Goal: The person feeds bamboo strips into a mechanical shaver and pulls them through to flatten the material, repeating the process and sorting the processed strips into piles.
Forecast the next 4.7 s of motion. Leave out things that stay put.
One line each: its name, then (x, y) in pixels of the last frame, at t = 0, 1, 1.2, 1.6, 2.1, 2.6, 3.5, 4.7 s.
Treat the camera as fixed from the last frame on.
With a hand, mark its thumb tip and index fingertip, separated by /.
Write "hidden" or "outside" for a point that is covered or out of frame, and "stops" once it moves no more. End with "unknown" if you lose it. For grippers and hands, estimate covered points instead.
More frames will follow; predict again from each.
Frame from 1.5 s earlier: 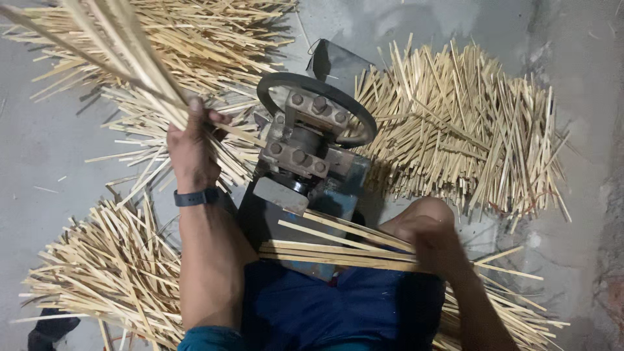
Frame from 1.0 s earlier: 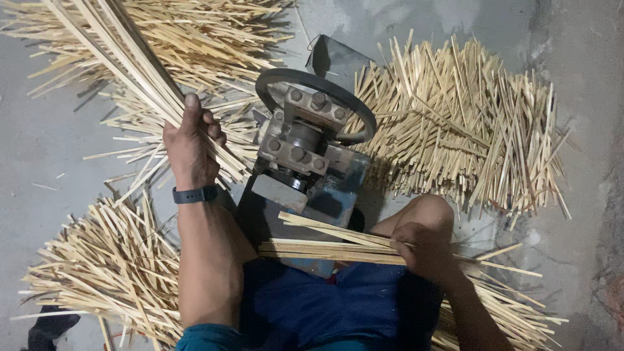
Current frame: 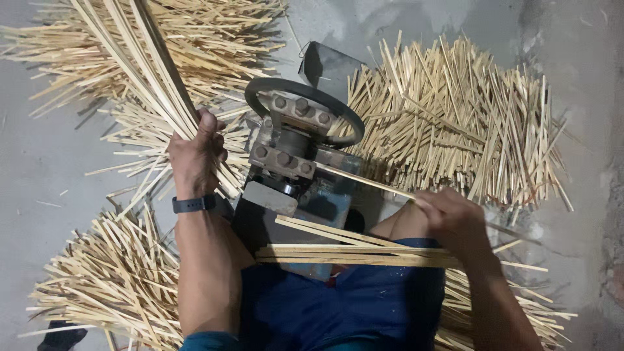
bundle of long bamboo strips: (168, 93) (123, 101) (151, 87) (177, 84) (160, 97) (149, 98) (166, 101) (128, 103)
thin bamboo strip: hidden (426, 212) (439, 208) hidden hidden hidden hidden hidden
thin bamboo strip: hidden hidden hidden (230, 129) (438, 211) (441, 210) (445, 230) hidden
thin bamboo strip: hidden hidden hidden hidden (155, 97) (426, 203) (444, 214) hidden
left hand: (211, 114)/(206, 113) (166, 109)/(173, 110) (206, 111)/(198, 109) (227, 114)/(223, 112) (202, 109)/(208, 112) (191, 110)/(194, 119) (207, 115)/(207, 124) (166, 111)/(173, 119)
right hand: (421, 203)/(420, 199) (451, 216)/(447, 222) (429, 203)/(425, 200) (390, 231)/(391, 225) (450, 217)/(449, 214) (450, 213)/(448, 211) (447, 218)/(455, 225) (432, 210)/(434, 216)

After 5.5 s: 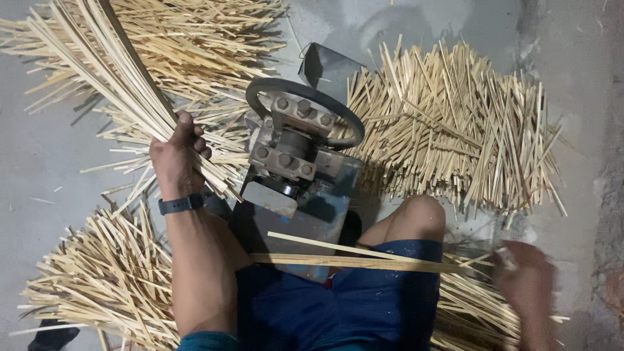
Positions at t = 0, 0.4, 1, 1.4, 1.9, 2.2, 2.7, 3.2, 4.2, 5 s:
bundle of long bamboo strips: (141, 102) (143, 97) (174, 101) (158, 112) (179, 111) (177, 111) (191, 108) (129, 105) (101, 115) (158, 98)
small bunch of bamboo strips: (359, 263) (359, 263) (359, 263) (359, 263) (359, 232) hidden hidden hidden hidden hidden
left hand: (186, 115)/(185, 116) (187, 114)/(186, 114) (218, 118)/(210, 116) (203, 118)/(196, 119) (213, 109)/(201, 107) (215, 113)/(205, 111) (226, 114)/(219, 109) (167, 104)/(174, 106) (163, 138)/(164, 141) (204, 122)/(198, 123)
right hand: (498, 262)/(503, 242) (371, 248)/(367, 246) (413, 207)/(411, 200) (472, 236)/(484, 221) (384, 244)/(389, 235) (432, 229)/(434, 223) (395, 196)/(400, 183) (376, 238)/(375, 221) (512, 191)/(505, 194) (429, 195)/(413, 197)

